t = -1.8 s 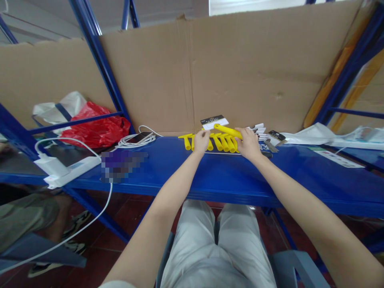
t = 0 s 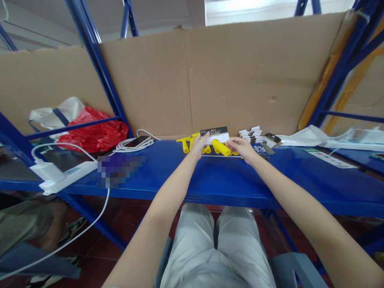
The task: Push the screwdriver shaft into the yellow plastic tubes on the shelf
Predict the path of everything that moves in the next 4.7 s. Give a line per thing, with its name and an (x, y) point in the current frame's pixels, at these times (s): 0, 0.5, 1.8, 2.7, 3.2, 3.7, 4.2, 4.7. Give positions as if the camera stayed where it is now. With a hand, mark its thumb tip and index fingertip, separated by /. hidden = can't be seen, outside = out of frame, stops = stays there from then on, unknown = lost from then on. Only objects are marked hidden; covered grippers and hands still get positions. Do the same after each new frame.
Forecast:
yellow T-shaped plastic tube handle: (221, 148) (203, 148) (206, 145) (207, 146) (207, 148) (203, 150) (204, 154) (203, 154)
black and white card sleeve: (215, 135) (216, 138) (290, 125) (274, 137) (274, 137) (274, 138) (274, 139) hidden
screwdriver with black and yellow handle: (246, 157) (246, 157) (246, 157) (246, 157) (246, 157) (246, 157) (246, 157) (250, 147)
left hand: (209, 130)/(210, 133) (195, 128)/(200, 130) (202, 137)/(197, 133) (204, 139)/(199, 134) (205, 138)/(199, 134) (204, 138)/(204, 136) (212, 144)/(217, 143) (212, 144)/(217, 145)
right hand: (222, 140)/(227, 144) (226, 134)/(231, 142) (305, 131)/(297, 124) (272, 143)/(269, 141) unknown

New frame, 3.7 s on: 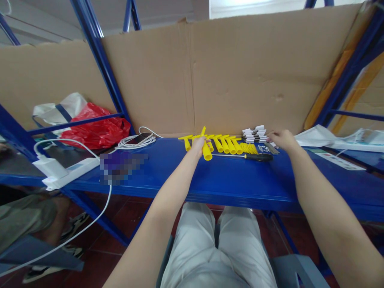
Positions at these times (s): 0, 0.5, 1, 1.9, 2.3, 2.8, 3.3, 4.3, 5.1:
screwdriver with black and yellow handle: (250, 157) (251, 157) (254, 147) (258, 138) stops
left hand: (207, 137)/(206, 135) (215, 143)/(220, 142) (215, 143)/(220, 144) (207, 137)/(210, 141) (206, 137)/(210, 140) (206, 137)/(210, 139) (207, 138)/(211, 140) (209, 137)/(212, 140) (209, 136)/(213, 138)
right hand: (269, 136)/(266, 139) (255, 161)/(249, 160) (259, 148)/(256, 145) (268, 139)/(265, 136) (268, 139)/(265, 136) (268, 138)/(265, 134) (270, 138)/(267, 134) (268, 141)/(266, 136) (267, 142)/(266, 137)

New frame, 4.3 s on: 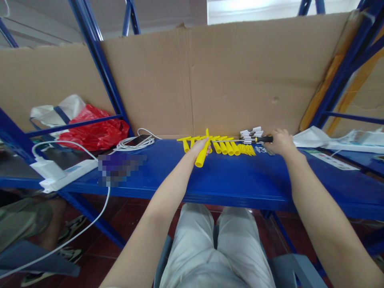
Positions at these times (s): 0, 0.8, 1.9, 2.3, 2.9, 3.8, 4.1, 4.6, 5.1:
right hand: (264, 142)/(263, 137) (264, 143)/(263, 138) (263, 144)/(265, 138) (262, 146)/(262, 143) stops

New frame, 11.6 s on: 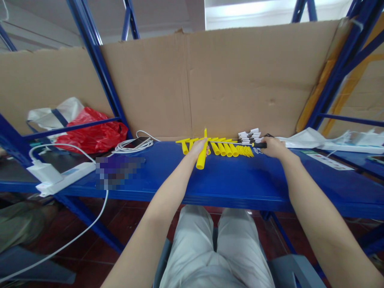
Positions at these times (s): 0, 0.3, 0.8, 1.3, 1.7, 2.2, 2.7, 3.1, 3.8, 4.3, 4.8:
yellow T-shaped plastic tube handle: (202, 154) (202, 154) (202, 154) (203, 154) (203, 154) (202, 154) (203, 155) (203, 154) (203, 155) (207, 157) (217, 164)
screwdriver with black and yellow handle: (254, 145) (254, 146) (254, 147) (254, 146) (255, 145) (254, 145) (255, 145) (255, 145) (254, 147) (241, 158) (235, 160)
left hand: (206, 139)/(209, 141) (207, 139)/(209, 141) (206, 138)/(209, 141) (207, 139)/(209, 141) (207, 139)/(210, 141) (206, 138)/(209, 140) (207, 138)/(210, 141) (206, 138)/(210, 140) (207, 138)/(209, 141) (214, 141)/(216, 146) (228, 146)/(229, 150)
right hand: (261, 149)/(258, 144) (262, 149)/(259, 146) (260, 151)/(259, 148) (260, 149)/(261, 144) (261, 148)/(260, 145) (259, 149)/(258, 144) (261, 148)/(260, 144) (260, 149)/(258, 146) (262, 149)/(259, 146) (243, 161)/(240, 158) (228, 151)/(228, 152)

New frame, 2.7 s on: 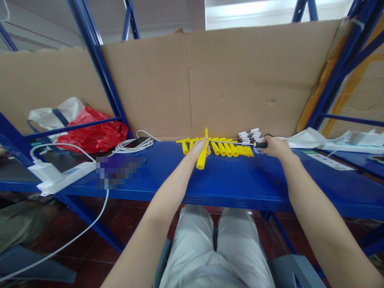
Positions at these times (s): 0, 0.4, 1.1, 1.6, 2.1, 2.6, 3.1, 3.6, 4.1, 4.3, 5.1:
yellow T-shaped plastic tube handle: (203, 154) (203, 154) (203, 155) (208, 157) (217, 164) (218, 164) (216, 163) (215, 162) (215, 162) (215, 161) (227, 154)
screwdriver with black and yellow handle: (256, 145) (255, 145) (254, 147) (241, 158) (235, 160) stops
left hand: (207, 138)/(210, 141) (206, 138)/(210, 140) (207, 138)/(209, 141) (215, 141)/(216, 146) (228, 145)/(229, 150) (230, 146)/(232, 150) (225, 144)/(227, 148) (224, 144)/(225, 148) (223, 143)/(225, 147) (223, 141)/(225, 146) (237, 138)/(238, 143)
right hand: (261, 148)/(261, 144) (260, 149)/(259, 146) (262, 149)/(259, 146) (243, 161)/(240, 158) (228, 151)/(228, 152) (232, 150)/(231, 152) (259, 148)/(257, 150) (263, 152)/(263, 154) (265, 152)/(264, 154) (264, 153)/(264, 155) (263, 147)/(265, 149)

